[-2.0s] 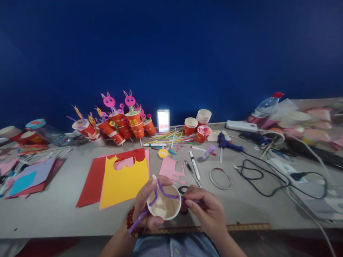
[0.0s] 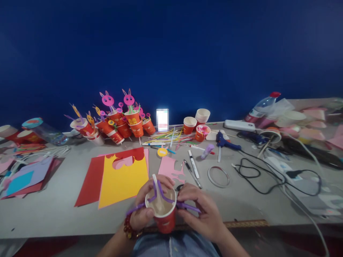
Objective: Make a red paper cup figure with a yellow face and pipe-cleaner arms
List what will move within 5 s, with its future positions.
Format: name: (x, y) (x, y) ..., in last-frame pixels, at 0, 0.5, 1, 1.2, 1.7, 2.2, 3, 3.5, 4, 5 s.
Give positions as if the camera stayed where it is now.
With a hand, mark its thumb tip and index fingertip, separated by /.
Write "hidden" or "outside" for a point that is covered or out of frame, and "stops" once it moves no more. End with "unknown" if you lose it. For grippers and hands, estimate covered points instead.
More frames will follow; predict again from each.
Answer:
red paper cup with purple arms: (162, 208) (166, 229) (162, 234) (161, 235) (160, 234) (159, 232) (168, 213) (168, 206) (164, 203) (162, 189)
left hand: (152, 216)/(165, 194) (118, 239)/(171, 212) (171, 234)/(173, 227) (170, 237)/(170, 232) (172, 231)/(167, 229) (167, 225)/(163, 222) (146, 201)/(158, 195) (161, 224)/(162, 187) (156, 212)/(159, 182) (164, 199)/(168, 197)
right hand: (179, 208)/(178, 201) (180, 243)/(177, 226) (172, 248)/(174, 231) (172, 251)/(174, 234) (169, 251)/(172, 237) (168, 252)/(171, 231) (181, 231)/(179, 213) (178, 221)/(177, 203) (179, 211)/(175, 205) (177, 200)/(173, 198)

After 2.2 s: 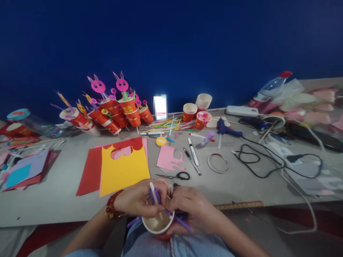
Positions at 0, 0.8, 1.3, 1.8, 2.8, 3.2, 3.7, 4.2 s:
red paper cup with purple arms: (159, 219) (167, 201) (168, 194) (163, 191) (161, 178) (160, 179) (162, 177) (164, 174)
left hand: (166, 212)/(163, 209) (145, 190)/(157, 184) (160, 211)/(161, 176) (156, 200)/(158, 170) (164, 187)/(167, 185) (159, 188)/(161, 190) (161, 186)/(164, 190) (163, 183)/(168, 189)
right hand: (168, 238)/(171, 217) (181, 218)/(178, 200) (178, 208)/(177, 190) (179, 199)/(175, 193) (176, 188)/(173, 186) (174, 193)/(168, 190) (174, 189)/(169, 184) (176, 189)/(172, 181)

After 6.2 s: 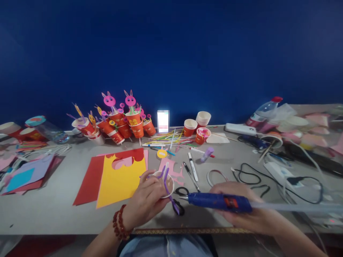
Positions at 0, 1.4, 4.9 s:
blue hot glue gun: hidden (204, 205) (194, 216)
left hand: (168, 194)/(170, 197) (169, 198)/(168, 201) (163, 200)/(166, 208)

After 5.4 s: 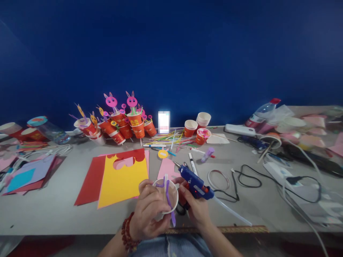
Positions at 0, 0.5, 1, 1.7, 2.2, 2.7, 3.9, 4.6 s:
red paper cup with purple arms: (166, 196) (165, 187) (164, 173) (164, 176) (168, 179) stops
blue hot glue gun: (194, 192) (191, 178) (183, 161) stops
left hand: (165, 206)/(168, 213) (166, 195)/(170, 200) (166, 179)/(170, 182) (166, 182)/(170, 186) (169, 188)/(172, 192) (169, 187)/(172, 191) stops

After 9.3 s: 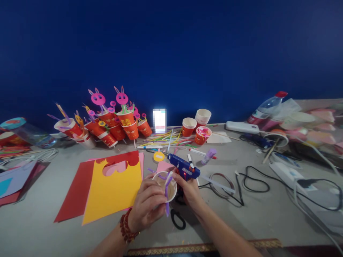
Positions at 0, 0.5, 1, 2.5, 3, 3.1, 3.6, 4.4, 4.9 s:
red paper cup with purple arms: (166, 186) (166, 186) (165, 187) (166, 188) (168, 194) (169, 196) (172, 196) (171, 194) (169, 187)
left hand: (163, 201)/(167, 203) (163, 200)/(167, 203) (163, 201)/(167, 203) (162, 204)/(166, 204) (163, 207)/(165, 210) (164, 209)/(167, 212) (167, 211)/(171, 213) (164, 207)/(169, 208) (161, 200)/(168, 196)

